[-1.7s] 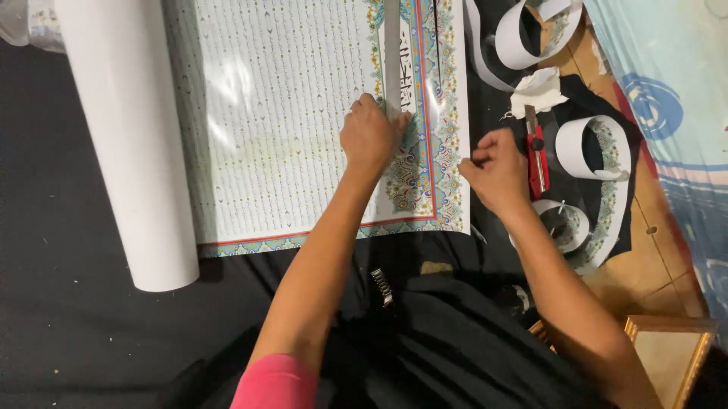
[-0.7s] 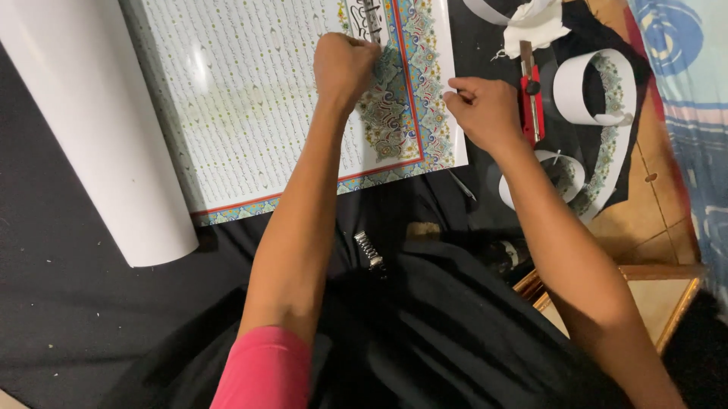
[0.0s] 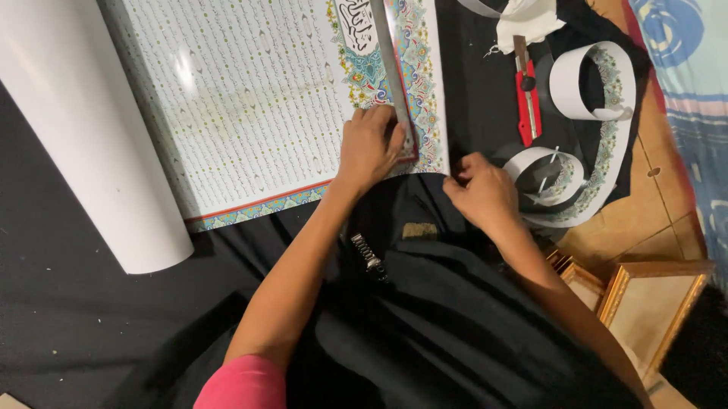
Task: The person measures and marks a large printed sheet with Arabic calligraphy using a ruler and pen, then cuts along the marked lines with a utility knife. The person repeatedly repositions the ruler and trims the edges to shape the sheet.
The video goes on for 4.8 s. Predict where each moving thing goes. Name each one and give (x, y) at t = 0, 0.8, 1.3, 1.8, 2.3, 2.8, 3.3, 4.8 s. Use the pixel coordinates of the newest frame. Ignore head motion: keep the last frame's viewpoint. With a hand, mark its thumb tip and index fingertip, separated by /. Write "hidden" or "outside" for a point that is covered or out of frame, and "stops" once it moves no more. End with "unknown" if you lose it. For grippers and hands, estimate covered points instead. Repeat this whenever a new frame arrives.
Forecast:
steel ruler: (390, 68) (386, 60) (392, 1) (428, 1) (450, 59) (460, 76) (462, 65) (447, 38)
large printed calligraphy sheet: (259, 100) (263, 93) (254, 75) stops
left hand: (401, 124)/(394, 119) (415, 111)/(396, 99) (418, 83)/(404, 16) (426, 91)/(408, 4) (429, 103)/(409, 2) (424, 107)/(401, 13) (428, 101)/(402, 27) (430, 105)/(397, 0)
right hand: (445, 178)/(461, 166) (422, 149)/(431, 124) (428, 142)/(438, 131) (432, 146)/(447, 144) (442, 148)/(454, 136) (441, 154)/(458, 140) (437, 158)/(447, 150) (433, 160)/(444, 150)

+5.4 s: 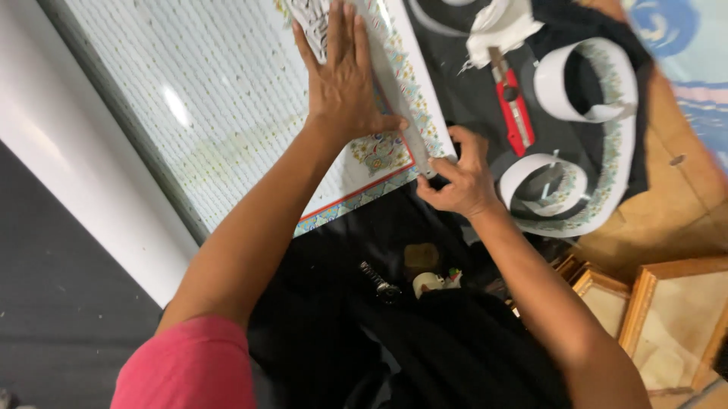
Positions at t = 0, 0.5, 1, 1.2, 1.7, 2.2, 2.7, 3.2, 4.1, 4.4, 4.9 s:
steel ruler: (394, 91) (377, 88) (370, 96) stops
red utility knife: (511, 105) (514, 95) (407, 68) (404, 71) (400, 68) (419, 106) (440, 155) (434, 154) (440, 169) (447, 182) (482, 194)
left hand: (407, 125)/(360, 14) (409, 125)/(360, 13) (407, 122)/(360, 14) (406, 122)/(360, 15) (407, 113)/(363, 16) (409, 125)/(362, 19) (406, 127)/(361, 35) (406, 120)/(380, 41) (411, 143)/(385, 95) (418, 149)/(391, 83) (419, 151)/(388, 84)
right hand: (422, 171)/(432, 162) (505, 114)/(517, 100) (410, 84)/(406, 40) (405, 85)/(401, 46) (409, 91)/(398, 50) (428, 127)/(418, 88) (448, 177)/(440, 141) (434, 178)/(436, 146) (440, 190)/(440, 158) (448, 206)/(449, 177) (479, 214)/(482, 186)

